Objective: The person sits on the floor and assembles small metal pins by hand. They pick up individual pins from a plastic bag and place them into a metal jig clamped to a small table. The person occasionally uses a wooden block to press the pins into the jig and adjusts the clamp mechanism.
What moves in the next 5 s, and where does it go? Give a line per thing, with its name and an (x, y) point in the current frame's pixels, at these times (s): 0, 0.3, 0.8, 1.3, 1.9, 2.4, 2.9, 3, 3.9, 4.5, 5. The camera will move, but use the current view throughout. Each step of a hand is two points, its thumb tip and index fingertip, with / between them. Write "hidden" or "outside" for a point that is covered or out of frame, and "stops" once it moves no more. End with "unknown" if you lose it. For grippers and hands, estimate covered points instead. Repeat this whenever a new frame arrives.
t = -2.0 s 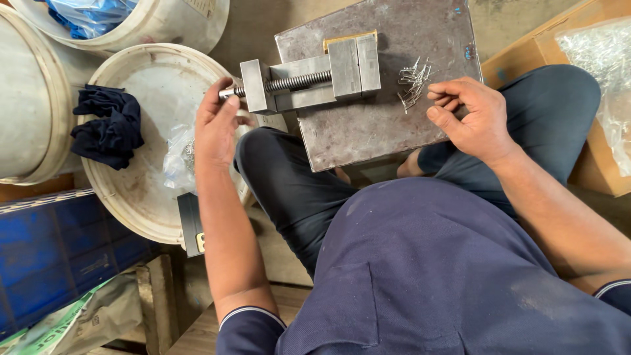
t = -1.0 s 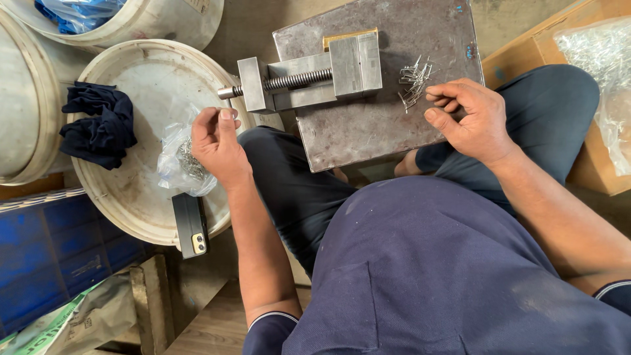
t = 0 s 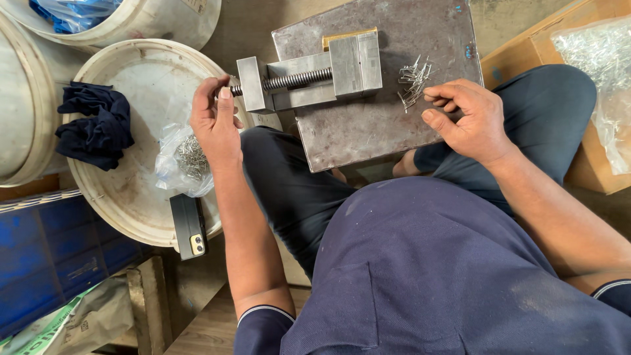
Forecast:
steel vise screw with handle: (284, 81) (284, 80) (286, 81) (287, 81) (280, 98) stops
small metal pin: hidden hidden hidden hidden hidden hidden (404, 117) (398, 122) (375, 63) (374, 61) (360, 67)
left hand: (226, 91)/(219, 79) (222, 93)/(220, 83) (224, 91)/(223, 81) (225, 90)/(225, 79) (233, 118)/(225, 108) (378, 132)/(372, 127) (389, 137)/(380, 125) (393, 139)/(383, 128) (388, 132)/(381, 113) (387, 132)/(378, 113) (386, 132)/(380, 119)
right hand: (425, 111)/(429, 91) (424, 112)/(429, 92) (424, 112)/(429, 92) (424, 114)/(429, 93) (430, 102)/(430, 93) (401, 108)/(405, 95) (398, 105)/(402, 102) (394, 111)/(397, 107) (382, 60)/(387, 58) (393, 62)/(387, 59) (417, 113)/(418, 101)

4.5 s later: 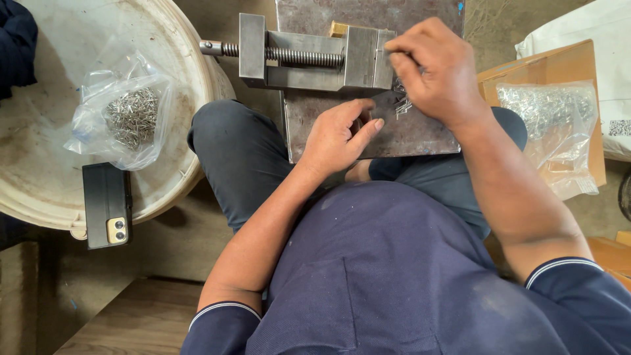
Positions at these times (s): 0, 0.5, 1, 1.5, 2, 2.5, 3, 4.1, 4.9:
small metal pin: (381, 49) (365, 52) (365, 52) hidden hidden hidden hidden hidden hidden
small metal pin: hidden (394, 109) (385, 112) (382, 115) (381, 43) (374, 48) (374, 65) hidden hidden
left hand: (380, 124)/(373, 104) (377, 124)/(373, 110) (385, 125)/(376, 112) (378, 122)/(376, 112) (383, 120)/(376, 103) (382, 119)/(375, 104) (381, 122)/(376, 108) (387, 141)/(379, 141) (381, 136)/(375, 137)
right hand: (402, 55)/(398, 50) (403, 113)/(407, 101) (391, 106)/(396, 104) (390, 114)/(393, 112) (393, 44)/(395, 45) (386, 46)/(386, 43) (411, 88)/(410, 75) (393, 146)/(401, 138) (394, 144)/(397, 138)

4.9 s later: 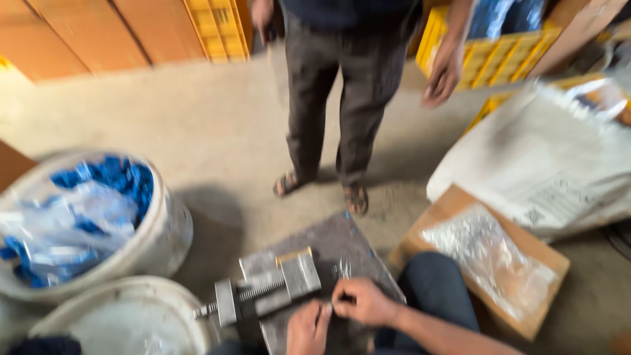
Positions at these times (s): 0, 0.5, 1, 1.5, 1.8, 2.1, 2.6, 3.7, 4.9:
small metal pin: (331, 305) (331, 304) (332, 307) (331, 315) (331, 313) (331, 311) (330, 309) (303, 241) (290, 244)
left hand: (328, 306)/(326, 309) (327, 311)/(323, 302) (329, 310)/(325, 300) (330, 316)/(325, 303) (329, 316)/(325, 305) (328, 315)/(323, 303) (328, 313)/(323, 301) (322, 288)/(316, 277) (320, 280)/(314, 273)
right hand: (337, 308)/(338, 301) (336, 317)/(337, 310) (338, 312)/(340, 306) (338, 320)/(338, 314) (338, 319)/(337, 312) (336, 319)/(337, 311) (335, 313)/(337, 308) (301, 240)/(303, 237) (329, 261)/(332, 258)

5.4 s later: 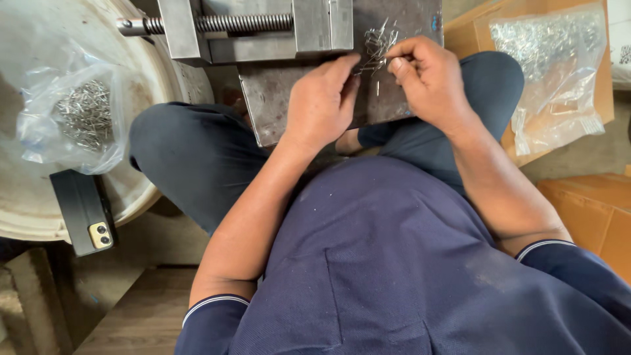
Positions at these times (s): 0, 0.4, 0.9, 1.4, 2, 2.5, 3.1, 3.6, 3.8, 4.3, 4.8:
steel vise screw with handle: (219, 24) (219, 24) (219, 24) (219, 24) (219, 24) (219, 24) (219, 24) (219, 24) (219, 24) (239, 32) (226, 34)
small metal pin: (378, 89) (384, 85) (364, 90) (352, 26) (336, 16) (336, 16) (336, 6) (336, 7) outside hidden hidden
left hand: (357, 77)/(358, 55) (357, 84)/(355, 66) (374, 102)/(367, 95) (367, 93)/(362, 80) (366, 95)/(361, 81) (359, 83)/(354, 74) (362, 88)/(358, 76) (362, 88)/(353, 81) (354, 87)/(350, 79) (162, 13)/(167, 2) (140, 14)/(157, 15)
right hand: (393, 63)/(394, 56) (389, 85)/(393, 73) (374, 84)/(379, 80) (373, 25)/(379, 22) (370, 15)/outside (370, 53)/(380, 10) (350, 67)/outside (343, 70)/(351, 5) (343, 65)/outside (368, 60)/(384, 3) (372, 81)/(387, 34)

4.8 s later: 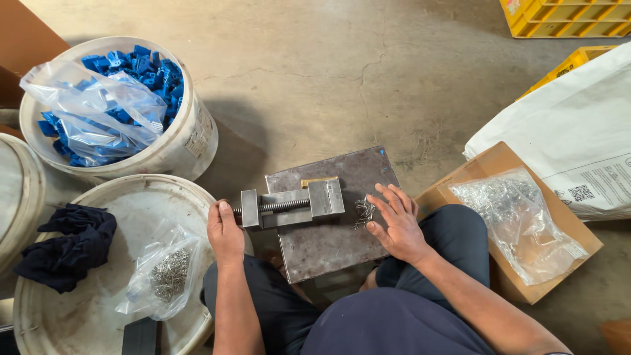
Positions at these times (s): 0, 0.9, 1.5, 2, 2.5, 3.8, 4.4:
steel vise screw with handle: (271, 207) (268, 196) stops
small metal pin: hidden hidden hidden (353, 210) (349, 215) (341, 180) (334, 181)
left hand: (224, 203)/(231, 202) (219, 189)/(226, 194) (223, 189)/(224, 190) (284, 230)/(280, 229) (343, 225)/(337, 216) (343, 223)/(348, 234) (342, 222)/(349, 233)
right hand: (366, 225)/(370, 197) (361, 212)/(365, 187) (361, 211)/(366, 186) (365, 215)/(365, 212) (353, 215)/(357, 214) (347, 178)/(352, 178) (339, 181)/(339, 177)

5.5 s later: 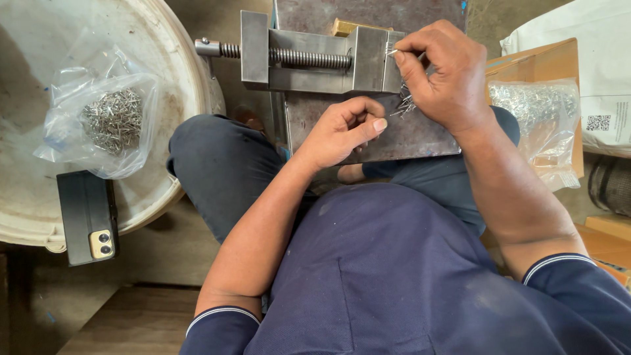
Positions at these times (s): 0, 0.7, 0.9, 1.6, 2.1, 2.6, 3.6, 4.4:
small metal pin: hidden (398, 106) (398, 107) (386, 115) (382, 116) (383, 52) stops
right hand: (404, 54)/(405, 53) (410, 102)/(413, 97) (399, 107)/(407, 106) (390, 110)/(397, 108) (389, 117)/(390, 110) (396, 50)/(397, 49) (392, 53)/(394, 53) (403, 53)/(398, 50)

